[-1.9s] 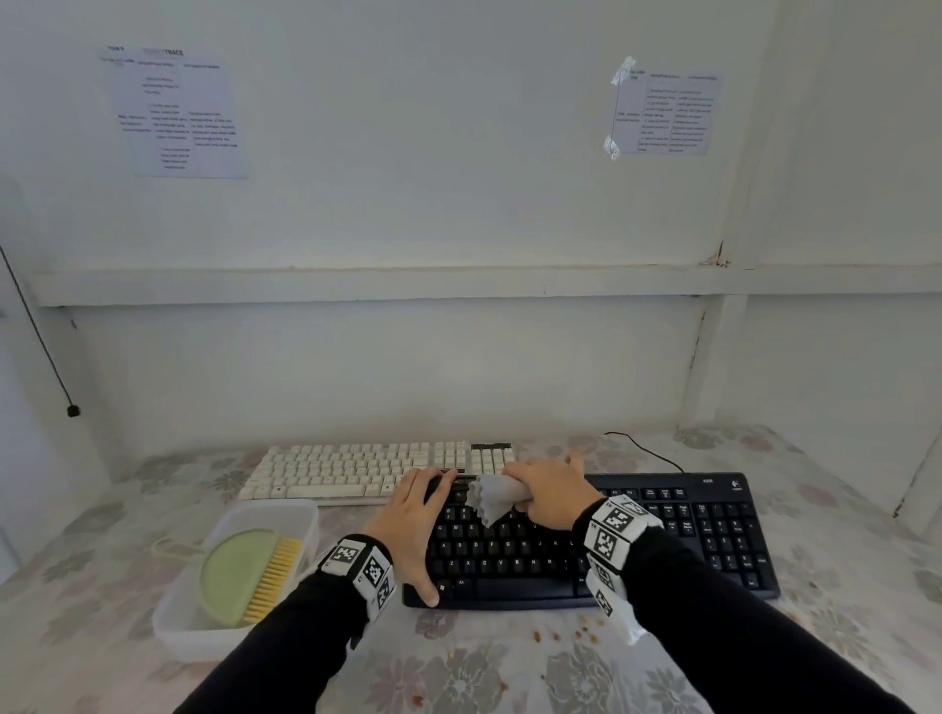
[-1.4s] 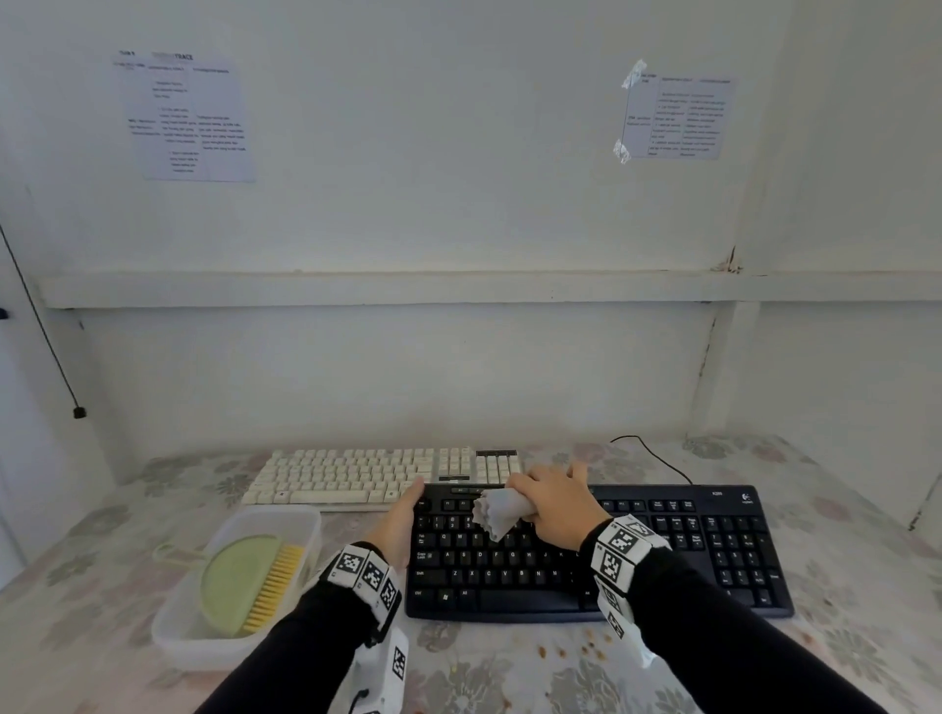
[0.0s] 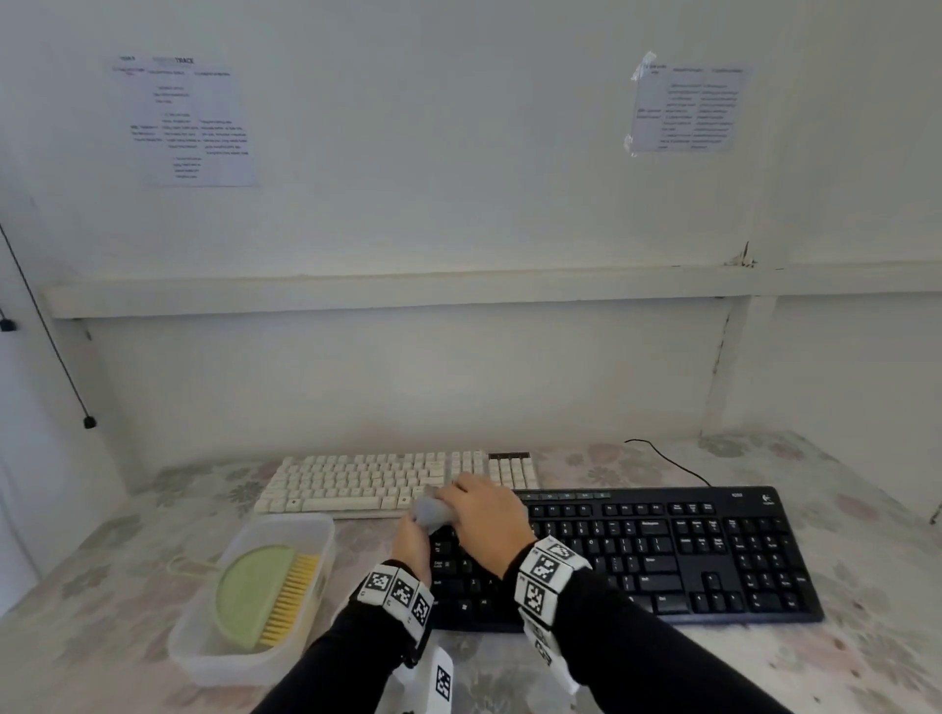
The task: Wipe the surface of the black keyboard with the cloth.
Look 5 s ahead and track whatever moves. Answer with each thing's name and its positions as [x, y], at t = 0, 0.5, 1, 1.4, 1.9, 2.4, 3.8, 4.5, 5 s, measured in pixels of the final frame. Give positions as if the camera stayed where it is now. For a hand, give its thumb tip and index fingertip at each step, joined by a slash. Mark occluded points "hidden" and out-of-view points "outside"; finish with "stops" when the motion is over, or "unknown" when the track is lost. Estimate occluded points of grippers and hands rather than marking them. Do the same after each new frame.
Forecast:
grey cloth: [431, 512] [632, 515] [763, 495] [470, 524] [518, 547] [743, 534] [651, 564] [566, 531] [496, 592]
left hand: [433, 517]/[448, 520] [428, 495]/[454, 510] [426, 494]/[440, 507] [425, 498]/[454, 515] [421, 494]/[425, 500] [420, 498]/[418, 495] [416, 498]/[412, 500] [420, 496]/[417, 501] [423, 500]/[432, 497]
right hand: [461, 512]/[436, 484] [666, 554]/[636, 523] [786, 524]/[776, 492] [495, 523]/[476, 500] [551, 547]/[524, 520] [771, 545]/[750, 532] [681, 564]/[652, 548] [588, 543]/[564, 511] [522, 586]/[490, 562]

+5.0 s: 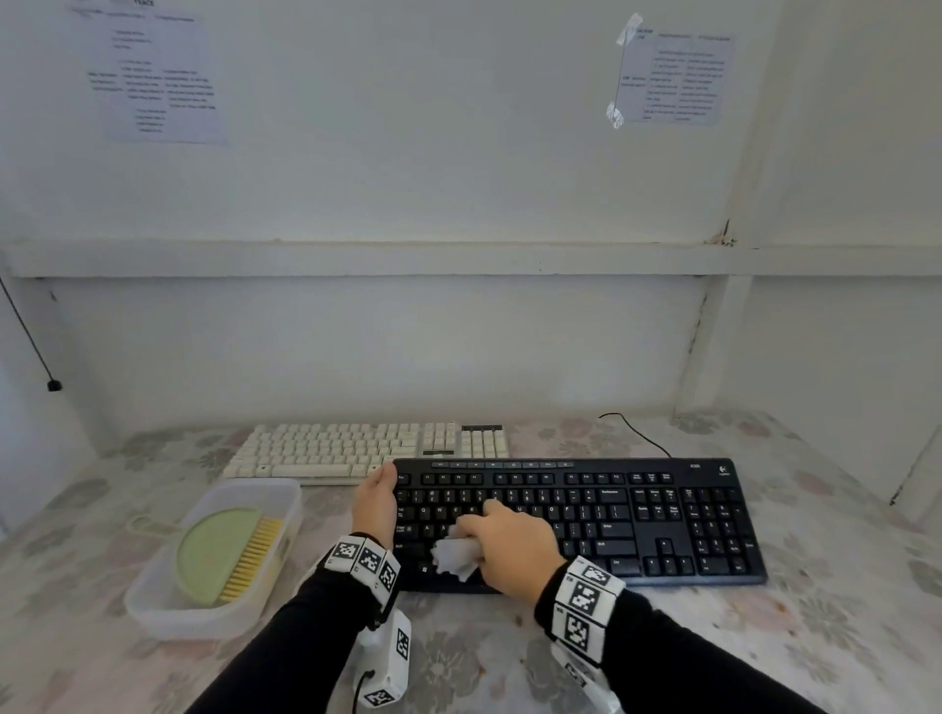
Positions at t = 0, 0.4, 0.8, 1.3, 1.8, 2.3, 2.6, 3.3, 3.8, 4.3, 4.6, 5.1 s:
grey cloth: [456, 555] [653, 555] [723, 514] [420, 591] [596, 585] [750, 562] [712, 470] [657, 480] [669, 540] [669, 542] [657, 488] [659, 494]
right hand: [481, 550]/[453, 527] [677, 552]/[654, 552] [753, 533]/[733, 516] [434, 575]/[410, 563] [602, 571]/[590, 578] [778, 556]/[748, 553] [722, 488]/[720, 448] [655, 472]/[654, 463] [673, 534]/[658, 531] [648, 587]/[666, 538] [659, 485]/[660, 453] [688, 502]/[649, 481]

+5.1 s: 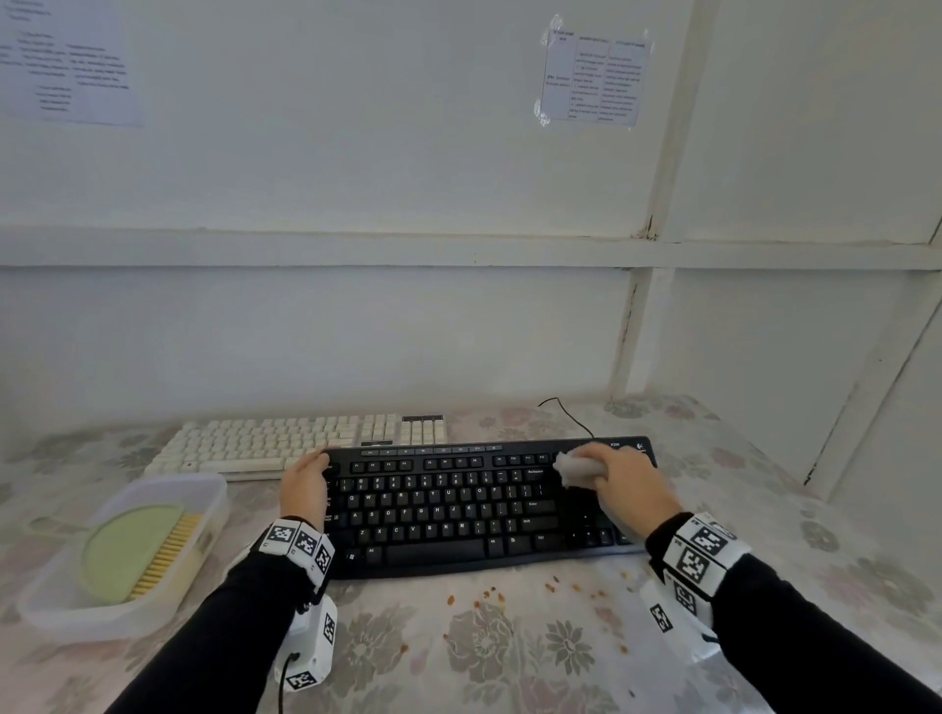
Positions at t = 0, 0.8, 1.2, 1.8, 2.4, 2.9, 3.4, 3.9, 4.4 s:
grey cloth: [578, 470] [591, 471] [606, 478] [619, 525] [573, 503] [584, 461] [600, 514] [625, 546] [627, 513]
right hand: [604, 475]/[570, 458] [596, 475]/[590, 460] [608, 474]/[607, 477] [611, 515]/[624, 526] [587, 500]/[568, 492] [589, 466]/[580, 451] [608, 512]/[610, 503] [627, 546]/[644, 532] [632, 515]/[633, 506]

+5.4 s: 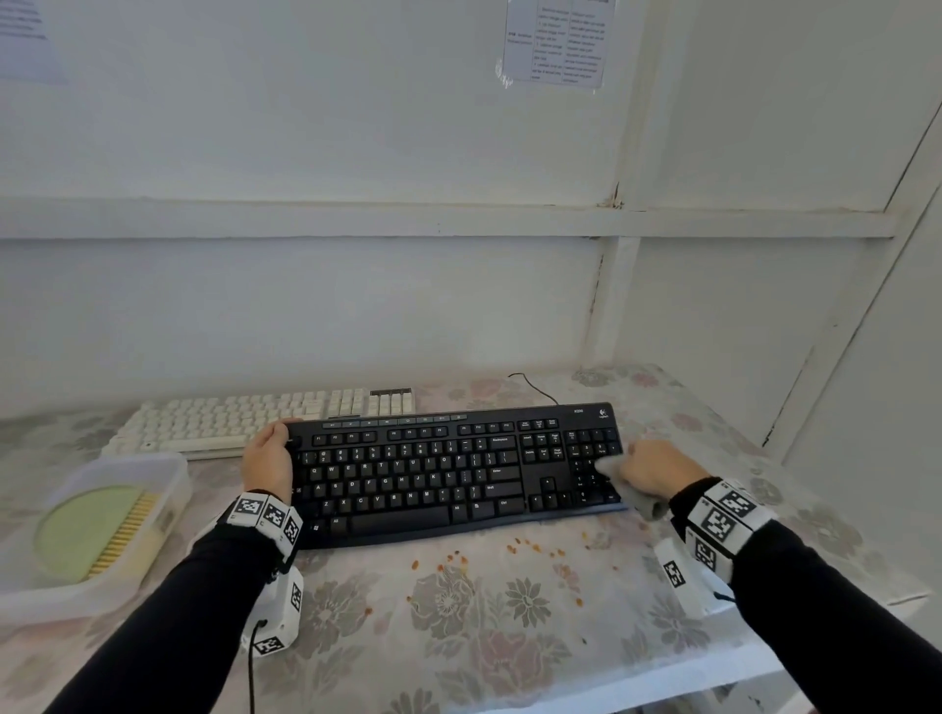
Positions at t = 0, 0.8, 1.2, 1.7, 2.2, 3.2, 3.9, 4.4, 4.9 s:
grey cloth: [618, 474] [501, 414] [444, 521] [405, 458] [381, 429] [339, 547] [312, 532] [285, 476] [304, 525]
right hand: [603, 459]/[624, 478] [485, 403]/[486, 390] [453, 525]/[438, 517] [418, 481]/[401, 464] [412, 453]/[363, 427] [353, 543]/[325, 529] [316, 524]/[295, 512] [308, 495]/[287, 465] [315, 518]/[295, 509]

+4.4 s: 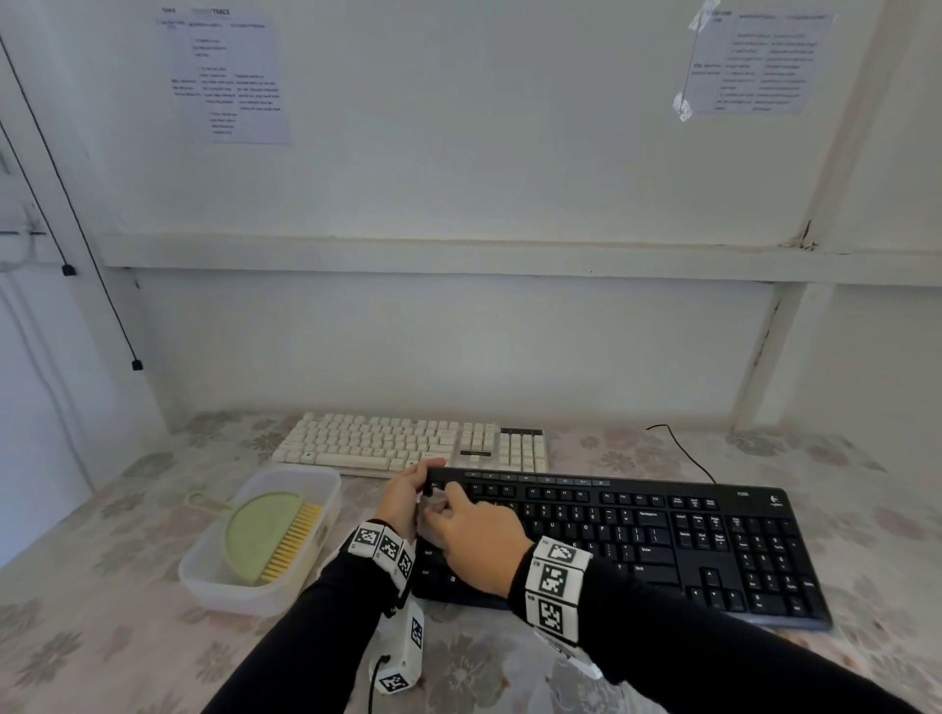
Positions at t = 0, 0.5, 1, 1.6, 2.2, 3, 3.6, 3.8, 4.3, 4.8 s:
grey cloth: [431, 515] [449, 574] [492, 582] [552, 594] [646, 578] [734, 590] [707, 601] [683, 587] [687, 568] [716, 478]
black keyboard: [618, 546] [614, 545] [612, 544] [607, 543] [607, 539] [601, 539] stops
left hand: [421, 473]/[444, 470] [424, 470]/[446, 469] [425, 472]/[445, 471] [427, 466]/[461, 492] [419, 453]/[428, 478] [421, 452]/[431, 473] [420, 452]/[423, 472] stops
right hand: [451, 540]/[433, 504] [461, 569]/[439, 553] [527, 596]/[501, 591] [562, 598]/[550, 605] [642, 572]/[638, 578] [757, 601]/[734, 607] [723, 606]/[695, 610] [694, 598]/[669, 594] [699, 582]/[682, 569] [716, 497]/[705, 468]

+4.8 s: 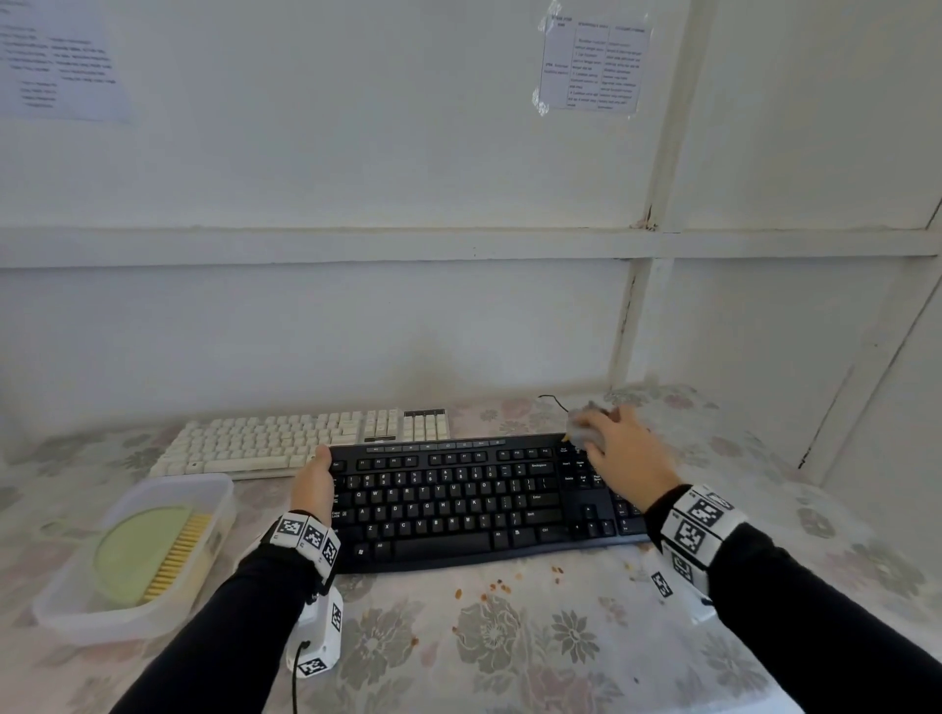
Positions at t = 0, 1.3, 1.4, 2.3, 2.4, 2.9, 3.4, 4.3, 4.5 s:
grey cloth: [584, 427] [576, 431] [567, 447] [597, 516] [611, 543] [611, 502] [628, 444] [627, 493] [643, 514]
right hand: [584, 443]/[576, 420] [578, 434]/[578, 415] [570, 449]/[570, 432] [601, 515]/[598, 510] [611, 521]/[607, 526] [628, 504]/[607, 488] [635, 444]/[632, 427] [641, 495]/[630, 485] [643, 499]/[646, 505]

